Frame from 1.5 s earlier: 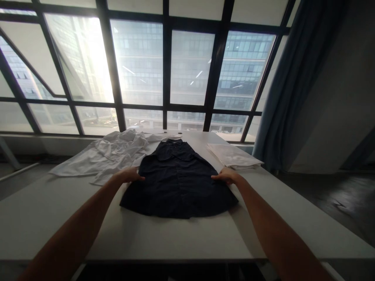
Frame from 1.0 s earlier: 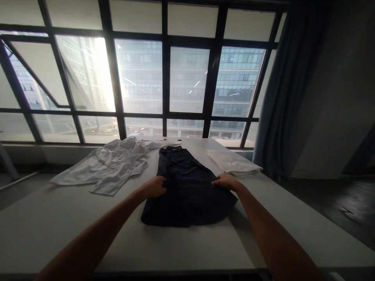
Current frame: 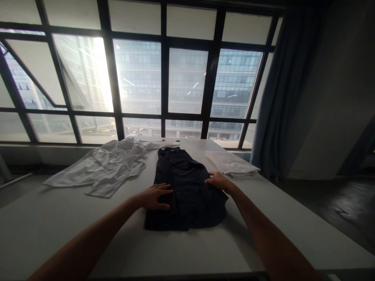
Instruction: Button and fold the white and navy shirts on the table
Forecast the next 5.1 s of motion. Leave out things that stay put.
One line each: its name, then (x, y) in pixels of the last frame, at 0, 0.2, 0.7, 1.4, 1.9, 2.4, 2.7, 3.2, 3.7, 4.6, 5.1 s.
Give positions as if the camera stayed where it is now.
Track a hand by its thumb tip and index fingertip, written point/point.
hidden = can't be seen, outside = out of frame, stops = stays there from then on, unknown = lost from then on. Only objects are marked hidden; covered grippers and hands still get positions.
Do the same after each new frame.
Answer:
navy shirt: (182, 189) (179, 188) (177, 187) (176, 186) (176, 187) (176, 197) (175, 189) (174, 186) (174, 188) (176, 196) (174, 179)
left hand: (169, 208)/(174, 191) (170, 203)/(173, 192) (170, 206)/(172, 195) (169, 217)/(169, 218) (172, 204)/(174, 189) (166, 170)/(165, 166) (168, 168)/(165, 164) (165, 163)/(162, 159) (162, 161)/(160, 158) (176, 196)/(172, 184) (174, 181)/(172, 173)
right hand: (205, 182)/(204, 176) (194, 184)/(193, 174) (184, 198)/(180, 194) (183, 203)/(177, 193) (180, 195)/(181, 184) (183, 169)/(184, 165) (179, 167)/(182, 163) (181, 161)/(186, 157) (181, 161)/(185, 157) (176, 187)/(182, 179) (174, 173)/(179, 168)

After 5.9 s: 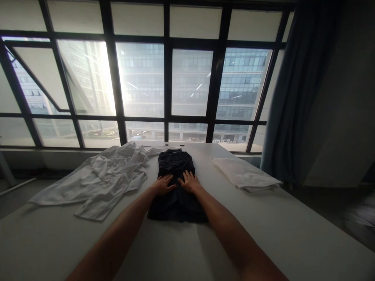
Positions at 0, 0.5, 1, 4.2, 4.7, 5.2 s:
left hand: (176, 187)/(174, 177) (178, 221)/(178, 203) (178, 236)/(179, 210) unknown
right hand: (179, 179)/(184, 173) (184, 207)/(187, 193) (180, 212)/(181, 195) (185, 170)/(189, 171) (189, 165)/(190, 164) (188, 170)/(190, 166)

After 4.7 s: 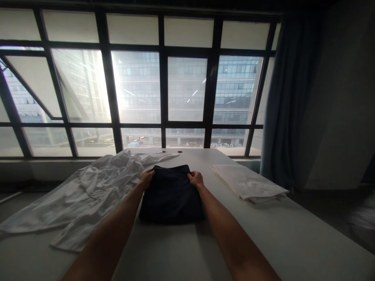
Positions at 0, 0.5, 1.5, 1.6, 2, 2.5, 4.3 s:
navy shirt: (172, 195) (172, 197) (176, 208) (175, 209) (174, 218) (172, 217) (176, 207)
right hand: (188, 174)/(189, 174) (187, 181)/(188, 176) (190, 215)/(188, 203) (191, 216)/(190, 203) (178, 213)/(177, 200) (165, 201)/(166, 190) (196, 187)/(199, 188)

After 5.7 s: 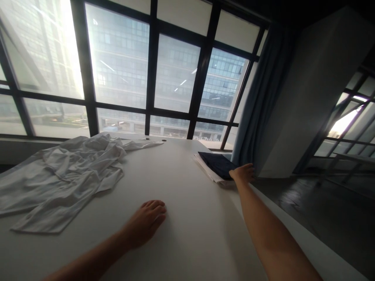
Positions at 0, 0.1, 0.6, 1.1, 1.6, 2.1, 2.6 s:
white button-up shirt: (76, 172) (76, 172) (76, 172) (76, 168) (92, 176) (90, 173) (94, 169)
left hand: (164, 215)/(167, 217) (164, 215)/(167, 216) (154, 200)/(157, 203) (77, 194)/(77, 193) (166, 215)/(164, 221) (117, 187)/(117, 181) (91, 185)/(85, 181)
right hand: (230, 168)/(245, 162) (225, 166)/(237, 159) (211, 174)/(217, 169) (189, 187)/(188, 185) (181, 185)/(178, 185) (154, 210)/(156, 207) (184, 174)/(185, 176)

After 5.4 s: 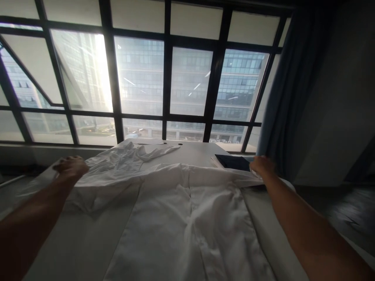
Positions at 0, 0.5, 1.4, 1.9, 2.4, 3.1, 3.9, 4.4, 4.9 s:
white button-up shirt: (185, 219) (184, 211) (182, 205) (180, 210) (179, 210) (181, 208) (181, 213) stops
left hand: (90, 163)/(82, 161) (149, 172)/(147, 172) (143, 160)/(144, 160) (163, 201)/(164, 180) (172, 168)/(170, 166) (171, 164)/(171, 162) (171, 159)/(172, 160) (173, 161)/(173, 165) (173, 158)/(173, 160)
right hand: (249, 164)/(251, 162) (211, 177)/(214, 174) (204, 166)/(205, 162) (200, 166)/(204, 166) (191, 171)/(187, 164) (192, 163)/(191, 162) (195, 165)/(195, 161) (194, 163)/(191, 161) (195, 161)/(194, 159)

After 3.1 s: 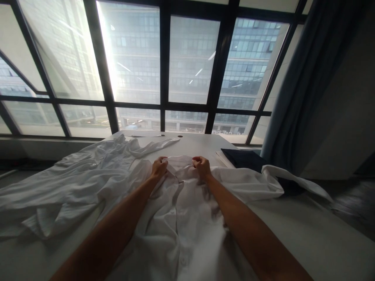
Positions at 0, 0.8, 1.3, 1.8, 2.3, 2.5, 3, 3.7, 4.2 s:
left hand: (167, 162)/(168, 159) (167, 156)/(168, 157) (169, 159)/(169, 163) (169, 155)/(169, 157) (169, 159)/(169, 158) (166, 159)/(167, 161) (164, 154)/(164, 158) (169, 159)/(165, 160) (164, 165)/(158, 166)
right hand: (193, 160)/(192, 159) (197, 163)/(196, 157) (195, 161)/(192, 157) (197, 158)/(195, 156) (190, 162)/(192, 159) (192, 162)/(193, 162) (188, 167)/(187, 164) (194, 158)/(197, 150) (191, 165)/(192, 160)

